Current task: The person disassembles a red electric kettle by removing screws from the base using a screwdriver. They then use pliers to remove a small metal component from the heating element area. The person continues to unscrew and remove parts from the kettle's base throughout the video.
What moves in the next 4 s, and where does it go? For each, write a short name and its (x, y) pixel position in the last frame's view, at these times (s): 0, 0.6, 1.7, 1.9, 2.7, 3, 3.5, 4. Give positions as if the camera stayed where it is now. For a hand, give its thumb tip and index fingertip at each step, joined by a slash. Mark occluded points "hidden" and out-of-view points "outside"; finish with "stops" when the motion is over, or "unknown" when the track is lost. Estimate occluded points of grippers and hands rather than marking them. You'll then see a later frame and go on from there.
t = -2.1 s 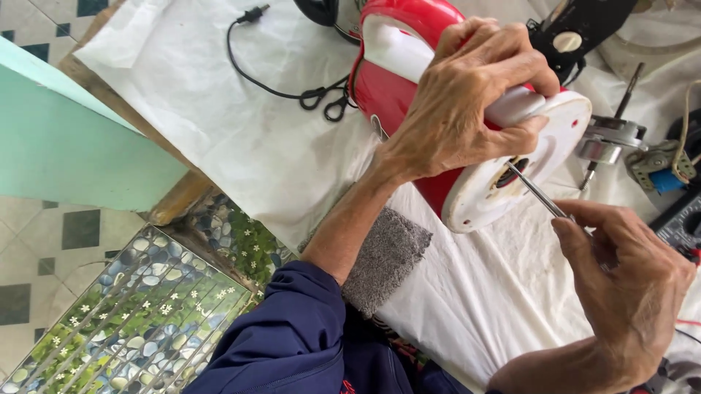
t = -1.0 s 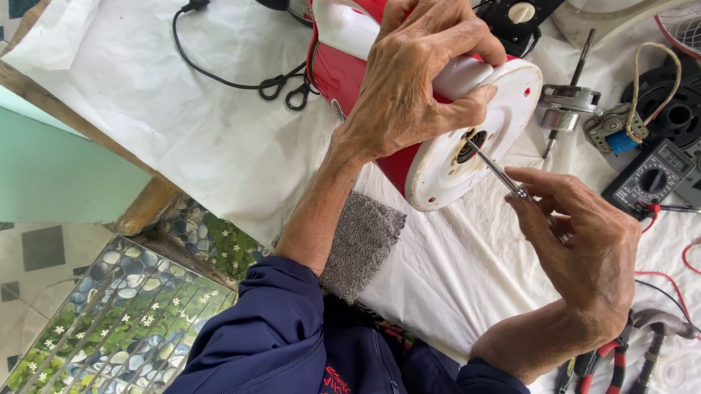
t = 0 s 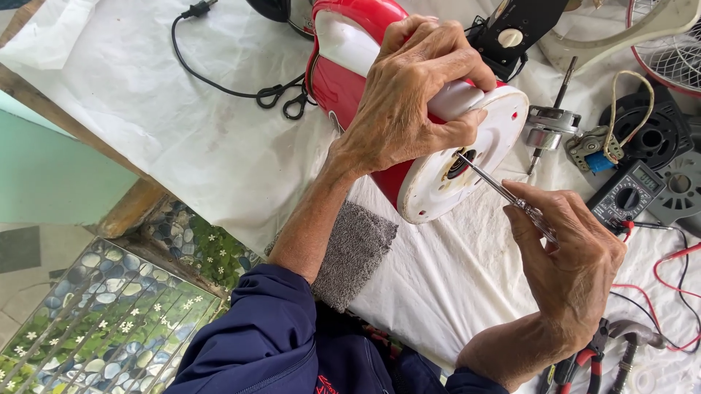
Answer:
clear-handled screwdriver: (507, 196) (505, 200) (501, 191) (493, 202) (502, 192) (499, 192) (507, 200) (518, 199)
right hand: (504, 211)/(512, 186) (497, 215)/(508, 188) (496, 204)/(507, 183) (481, 218)/(494, 191) (490, 203)/(496, 181) (486, 204)/(499, 183) (491, 213)/(502, 184) (508, 213)/(524, 187)

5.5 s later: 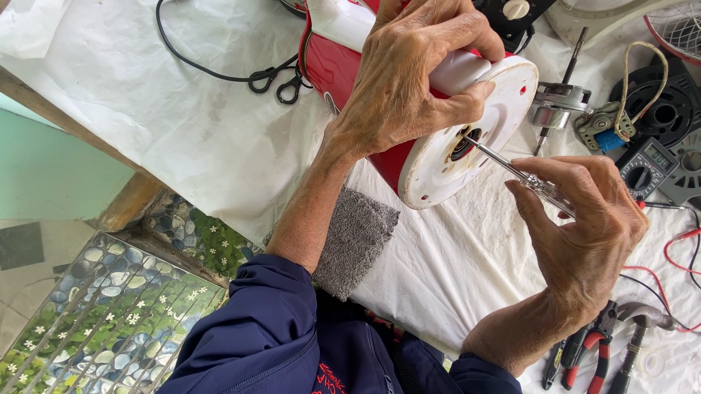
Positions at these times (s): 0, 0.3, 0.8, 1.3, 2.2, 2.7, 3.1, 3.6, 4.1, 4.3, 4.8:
red and white electric kettle: (412, 83) (413, 83) (411, 82) (411, 83) (417, 83) (419, 85) (417, 84) (418, 84) (430, 89) (438, 95) (451, 119)
clear-handled screwdriver: (520, 174) (520, 174) (518, 181) (522, 188) (521, 189) (520, 189) (509, 181) (511, 188) (560, 198) (550, 208) (527, 231)
left hand: (489, 88)/(491, 68) (488, 88)/(491, 67) (488, 89)/(493, 66) (492, 91)/(493, 72) (494, 93)/(497, 74) (493, 95)/(499, 75) (492, 96)/(498, 75) (492, 97)/(498, 76) (503, 89)/(516, 59) (506, 97)/(497, 55) (496, 97)/(473, 66)
right hand: (502, 186)/(528, 162) (503, 184)/(525, 162) (501, 187)/(526, 171) (505, 199)/(533, 178) (503, 198)/(530, 178) (501, 199)/(531, 179) (511, 193)/(529, 173) (498, 201)/(520, 179) (563, 187)/(574, 168) (541, 199)/(550, 185) (586, 254)/(590, 249)

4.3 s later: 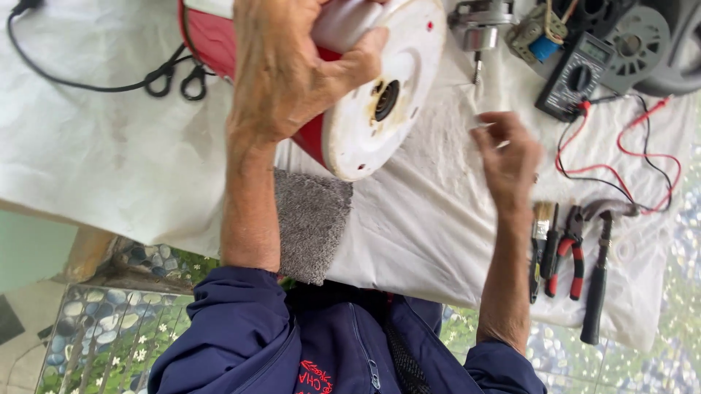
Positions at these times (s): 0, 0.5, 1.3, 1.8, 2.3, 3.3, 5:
red and white electric kettle: (314, 59) (342, 81) (311, 60) (294, 62) (291, 63) (283, 53) (335, 87)
clear-handled screwdriver: (473, 146) (464, 168) stops
small metal screw: hidden (556, 189) (449, 134) (397, 95) (398, 95) (397, 86) (416, 92)
left hand: (384, 41)/outside (381, 44)/(343, 16) (377, 40)/(367, 6) (373, 46)/(369, 20) (368, 45)/(368, 18) (371, 43)/(364, 17) (351, 37)/(303, 1)
right hand: (476, 135)/(481, 119) (534, 176)/(537, 170) (452, 132)/(463, 124) (392, 107)/(407, 101) (396, 100)/(403, 97) (391, 88)/(407, 87) (530, 200)/(534, 195)

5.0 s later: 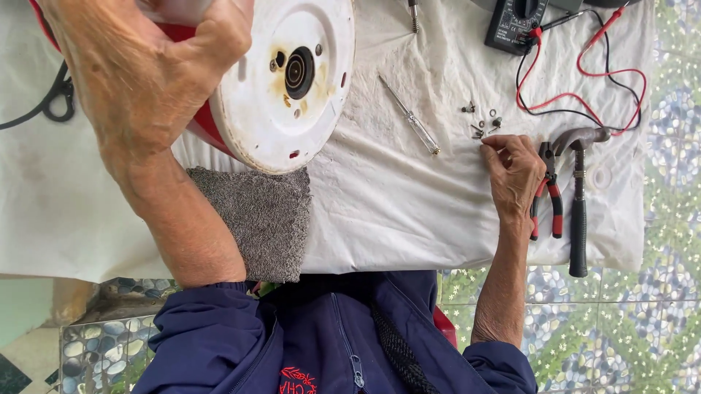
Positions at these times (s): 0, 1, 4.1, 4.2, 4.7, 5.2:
red and white electric kettle: (219, 60) (219, 64) (186, 56) (184, 55) (157, 50) (168, 45)
small metal screw: (319, 49) (318, 64) (295, 60) (295, 60) (310, 57) (314, 52)
small metal screw: (478, 135) (476, 145) (459, 160) (457, 161) (443, 171) (443, 171)
left hand: outside (227, 11)/outside (259, 7)/outside (260, 8)/outside (239, 2)/outside (251, 3)/outside
right hand: (485, 147)/(487, 141) (483, 150)/(486, 142) (459, 167)/(466, 155) (452, 155)/(460, 143) (319, 69)/(326, 58) (319, 61)/(325, 51)

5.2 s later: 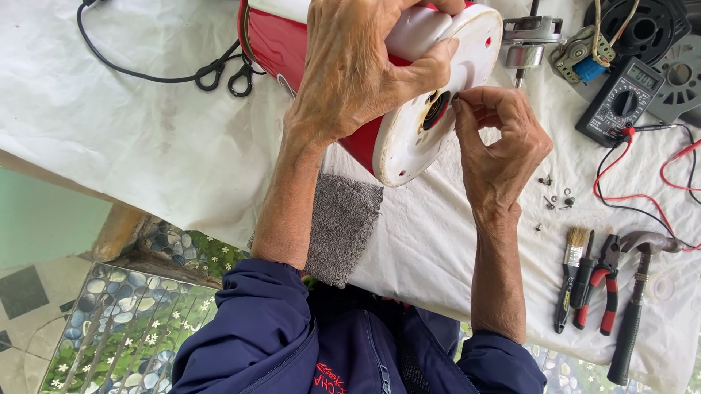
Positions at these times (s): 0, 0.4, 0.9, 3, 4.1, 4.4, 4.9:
clear-handled screwdriver: hidden hidden hidden (509, 157) (493, 148) stops
left hand: (447, 54)/(445, 14) (447, 55)/(447, 18) (452, 58)/(450, 16) (451, 54)/(448, 15) (436, 59)/(436, 37) stops
right hand: (453, 105)/(465, 100) (456, 110)/(465, 100) (453, 113)/(466, 101) (506, 168)/(514, 158) (489, 172)/(499, 137) stops

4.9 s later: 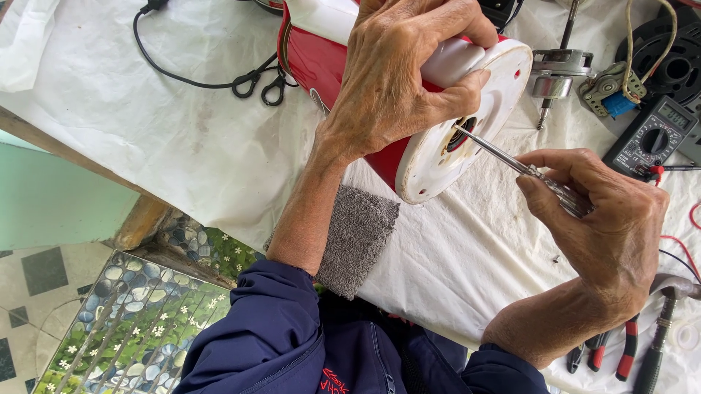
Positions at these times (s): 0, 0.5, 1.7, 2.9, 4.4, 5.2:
clear-handled screwdriver: (524, 169) (526, 168) (523, 166) (521, 162) (524, 155) (511, 158)
right hand: (520, 191)/(534, 158) (524, 188)/(536, 157) (512, 173)/(536, 162) (497, 172)/(527, 153) (505, 172)/(525, 151) (506, 169)/(510, 153)

